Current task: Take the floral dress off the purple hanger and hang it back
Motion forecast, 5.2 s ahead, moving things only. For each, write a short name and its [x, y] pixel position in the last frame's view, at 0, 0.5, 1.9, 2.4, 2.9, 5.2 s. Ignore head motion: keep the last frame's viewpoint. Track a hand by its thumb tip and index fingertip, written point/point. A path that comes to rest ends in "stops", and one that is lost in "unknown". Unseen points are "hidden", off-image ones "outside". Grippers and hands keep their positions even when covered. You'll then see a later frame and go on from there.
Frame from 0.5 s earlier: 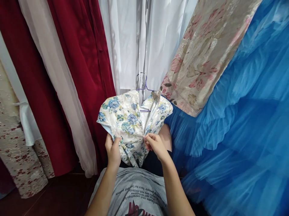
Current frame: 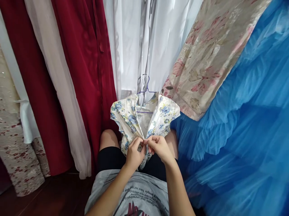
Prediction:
white dress with blue flowers: [144, 126] [139, 124] [152, 130] [146, 144] [151, 155] [145, 127]
left hand: [145, 144]/[144, 147] [139, 148]/[143, 148] [137, 126]/[137, 128] [150, 127]/[151, 125] [141, 145]/[132, 150] [117, 103]/[117, 103]
right hand: [145, 140]/[147, 145] [149, 96]/[149, 98] [171, 127]/[171, 131] [154, 123]/[142, 128] [170, 148]/[166, 144] [176, 101]/[166, 108]

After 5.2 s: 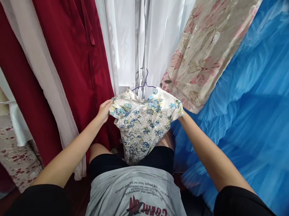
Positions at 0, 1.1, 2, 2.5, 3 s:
white dress with blue flowers: [144, 123] hidden [132, 127] [131, 126] [134, 125]
purple wire hanger: [145, 95] hidden hidden [136, 98] [136, 98]
right hand: [175, 94]/[165, 102] [169, 171]/[157, 127] [145, 132]/[145, 136] [138, 126]/[141, 130] [143, 133]/[145, 138]

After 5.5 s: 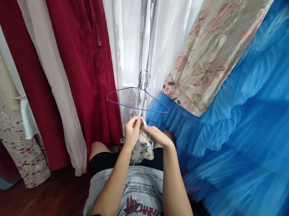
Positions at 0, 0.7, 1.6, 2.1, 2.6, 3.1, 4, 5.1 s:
white dress with blue flowers: [143, 144] [159, 127] [147, 128] [139, 123] [140, 123] [135, 120] [138, 116] [139, 125]
purple wire hanger: [138, 98] [138, 98] [138, 98] [138, 98] [139, 97] [132, 84] [153, 83] [148, 94]
left hand: [142, 119]/[144, 118] [142, 130]/[138, 134] [118, 140]/[117, 139] [109, 100]/[109, 98] [121, 91]/[120, 89] [122, 83]/[120, 85] [119, 85]/[130, 93] [128, 150]/[128, 144]

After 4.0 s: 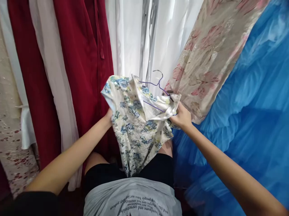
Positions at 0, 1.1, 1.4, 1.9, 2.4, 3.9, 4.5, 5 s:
white dress with blue flowers: [139, 125] [140, 133] [141, 135] [142, 130] [145, 133] [147, 129] [150, 148] [150, 153]
purple wire hanger: [154, 96] [150, 106] stops
left hand: [122, 95]/[131, 102] [128, 160]/[129, 154] [129, 156]/[118, 150] [149, 149]/[152, 149] [144, 114]/[145, 109] [114, 116]/[113, 118] [153, 132]/[153, 133] [142, 153]/[135, 156]
right hand: [168, 112]/[172, 103] [147, 138]/[148, 147] [152, 143]/[150, 151] [152, 116]/[149, 120] [152, 107]/[149, 111] [148, 128]/[147, 134] unknown

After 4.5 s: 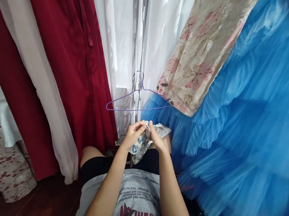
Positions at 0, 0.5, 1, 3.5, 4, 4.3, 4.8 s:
white dress with blue flowers: [144, 141] [143, 145] [129, 131] hidden hidden [126, 127] [129, 127]
purple wire hanger: [140, 99] [140, 99] [140, 99] hidden hidden hidden [131, 99]
left hand: [146, 125]/[146, 126] [136, 146]/[129, 149] [105, 105]/[101, 107] unknown

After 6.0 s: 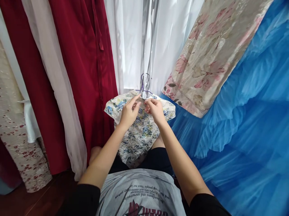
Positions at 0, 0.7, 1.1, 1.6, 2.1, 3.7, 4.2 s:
white dress with blue flowers: [140, 127] [140, 126] [143, 139] [143, 141] [154, 150] [143, 126] [137, 127]
left hand: [140, 105]/[143, 100] [111, 116]/[111, 118] [126, 123]/[127, 123] [137, 124]/[139, 120] [150, 147]/[151, 142] [124, 95]/[121, 95] [130, 93]/[131, 93]
right hand: [146, 101]/[145, 104] [144, 125]/[143, 129] [155, 124]/[152, 127] [151, 125]/[150, 127] [155, 133]/[152, 134] [160, 96]/[160, 99] [165, 103]/[164, 107]

